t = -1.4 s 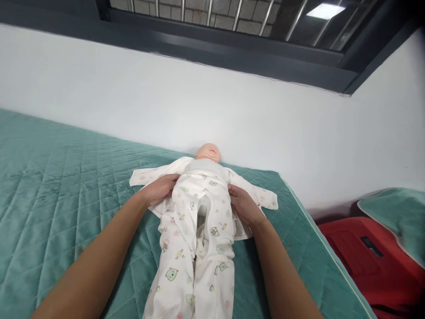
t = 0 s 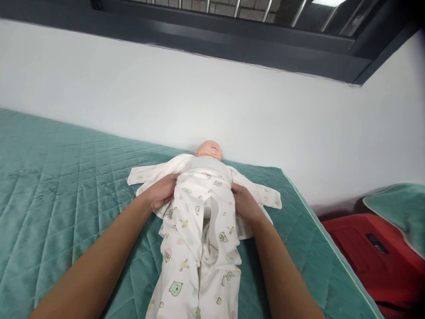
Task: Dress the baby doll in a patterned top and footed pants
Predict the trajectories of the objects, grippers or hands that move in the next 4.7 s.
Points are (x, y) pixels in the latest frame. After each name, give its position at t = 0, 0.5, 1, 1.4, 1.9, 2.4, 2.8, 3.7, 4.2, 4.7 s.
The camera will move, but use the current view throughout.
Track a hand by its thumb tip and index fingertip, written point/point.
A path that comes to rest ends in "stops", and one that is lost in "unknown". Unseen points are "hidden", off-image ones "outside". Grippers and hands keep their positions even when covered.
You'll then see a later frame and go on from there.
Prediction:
white patterned baby pants: (198, 234) (199, 235) (199, 236) (199, 232) (198, 231) (198, 231) (197, 232) (198, 227) stops
left hand: (192, 186)/(196, 182) (195, 185)/(198, 181) (194, 185)/(198, 180) (189, 183)/(193, 180) (186, 183)/(193, 178) (189, 170)/(191, 168) (196, 180)/(194, 176) (196, 161)/(192, 164) (193, 167)/(190, 169) (188, 159)/(186, 164)
right hand: (223, 194)/(219, 193) (221, 196)/(218, 190) (225, 193)/(217, 192) (227, 190)/(223, 193) (228, 189)/(224, 185) (226, 178)/(227, 177) (220, 183)/(223, 178) (216, 165)/(220, 172) (217, 170)/(221, 176) (222, 165)/(223, 173)

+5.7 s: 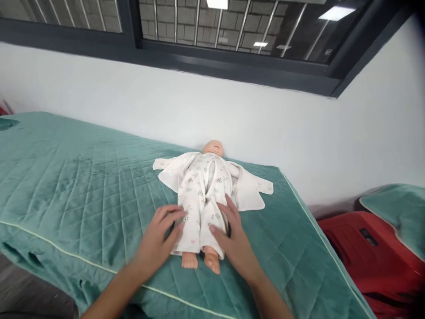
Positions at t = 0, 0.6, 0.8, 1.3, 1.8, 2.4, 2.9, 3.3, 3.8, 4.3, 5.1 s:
white patterned baby pants: (204, 202) (204, 199) (204, 200) (206, 198) (207, 197) (207, 197) (208, 206) (208, 208) (209, 208) (205, 203) (205, 211)
left hand: (180, 221)/(187, 211) (179, 250)/(187, 249) (175, 260)/(180, 260) (200, 257)/(212, 247) (220, 253)/(215, 248) (207, 246)/(211, 247) (200, 264)/(206, 266) (202, 202)/(205, 199) (199, 197)/(200, 196) (188, 266)/(194, 253) (170, 219)/(172, 213)
right hand: (216, 224)/(217, 205) (201, 249)/(195, 246) (202, 257)/(192, 257) (224, 259)/(222, 246) (227, 244)/(218, 241) (229, 256)/(220, 249) (233, 270)/(228, 269) (226, 278)/(223, 268) (228, 281)/(220, 277) (208, 265)/(199, 248) (237, 227)/(231, 215)

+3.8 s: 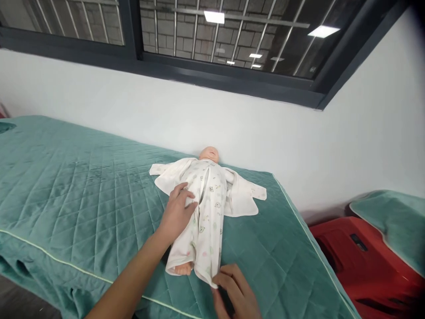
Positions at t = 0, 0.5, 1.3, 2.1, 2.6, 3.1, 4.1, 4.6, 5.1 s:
left hand: (193, 203)/(194, 201) (181, 271)/(187, 258) (164, 224)/(166, 219) (193, 210)/(198, 202) (192, 206)/(194, 202) (180, 210)/(187, 210) (186, 254)/(189, 239) (180, 278)/(192, 279) (197, 261)/(206, 258)
right hand: (220, 286)/(212, 282) (200, 270)/(192, 253) (229, 232)/(224, 220) (213, 209)/(208, 197) (216, 221)/(208, 215) (221, 222)/(212, 222) (226, 224)/(219, 225) stops

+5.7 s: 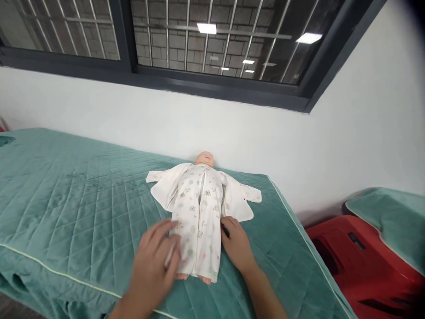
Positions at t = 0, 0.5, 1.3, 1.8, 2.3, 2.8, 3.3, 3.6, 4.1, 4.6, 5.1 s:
white patterned long-sleeved baby top: (171, 182) (175, 179) (200, 174) (204, 187) (202, 193) stops
left hand: (174, 241)/(180, 235) (166, 187)/(159, 183) (204, 190)/(210, 193) (200, 164)/(204, 162) (200, 165)/(200, 163) (202, 165)/(204, 165) (202, 164)/(204, 166) (202, 165)/(205, 166) (204, 165)/(204, 159) (202, 165)/(207, 165) (202, 165)/(208, 165)
right hand: (222, 227)/(216, 227) (239, 202)/(241, 199) (207, 202)/(204, 204) (213, 165)/(213, 169) (207, 168)/(210, 170) (209, 164)/(208, 167) (205, 165)/(204, 166) (204, 168)/(205, 166) (203, 169)/(205, 166) (208, 165)/(208, 165) (210, 165)/(208, 164)

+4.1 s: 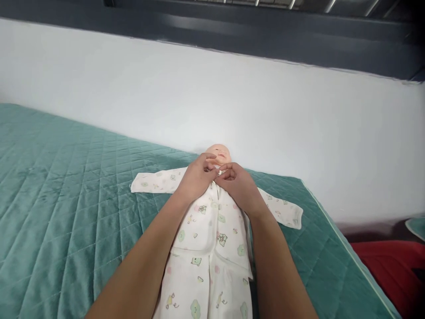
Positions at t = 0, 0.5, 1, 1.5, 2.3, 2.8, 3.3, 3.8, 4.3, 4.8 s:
white patterned long-sleeved baby top: (214, 215) (213, 214) (214, 214) (213, 214) (211, 212) (213, 211) (214, 211) (213, 213) (213, 211) (211, 204)
left hand: (218, 170)/(217, 159) (215, 169)/(222, 169) (215, 169)/(223, 169) (211, 171)/(221, 169) (217, 183)/(219, 185) (220, 185)/(221, 185) (220, 185)/(218, 187) (217, 190)/(217, 190) (217, 187)/(214, 185) (214, 213)/(216, 212)
right hand: (217, 177)/(219, 171) (226, 170)/(224, 170) (227, 170)/(224, 168) (229, 173)/(221, 171) (222, 193)/(224, 189) (226, 190)/(225, 191) (218, 190)/(219, 186) (216, 197)/(219, 188) (225, 188)/(224, 187) (213, 221)/(219, 219)

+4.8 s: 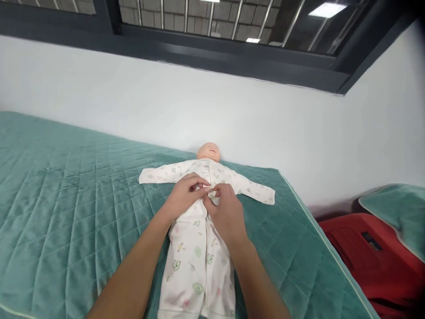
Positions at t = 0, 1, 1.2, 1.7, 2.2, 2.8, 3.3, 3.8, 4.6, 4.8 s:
left hand: (209, 187)/(210, 188) (211, 186)/(211, 189) (211, 186)/(211, 189) (211, 185)/(208, 187) (211, 188)/(207, 190) (208, 189)/(208, 186) (208, 187)/(212, 185) (210, 188)/(211, 192) (185, 173)/(190, 168) (165, 181)/(164, 167)
right hand: (209, 194)/(212, 193) (220, 186)/(219, 187) (219, 185)/(217, 185) (211, 190)/(211, 187) (208, 194)/(209, 191) (211, 191)/(211, 189) (216, 189)/(219, 180) (215, 188)/(220, 179) (229, 181)/(230, 173) (246, 192)/(251, 182)

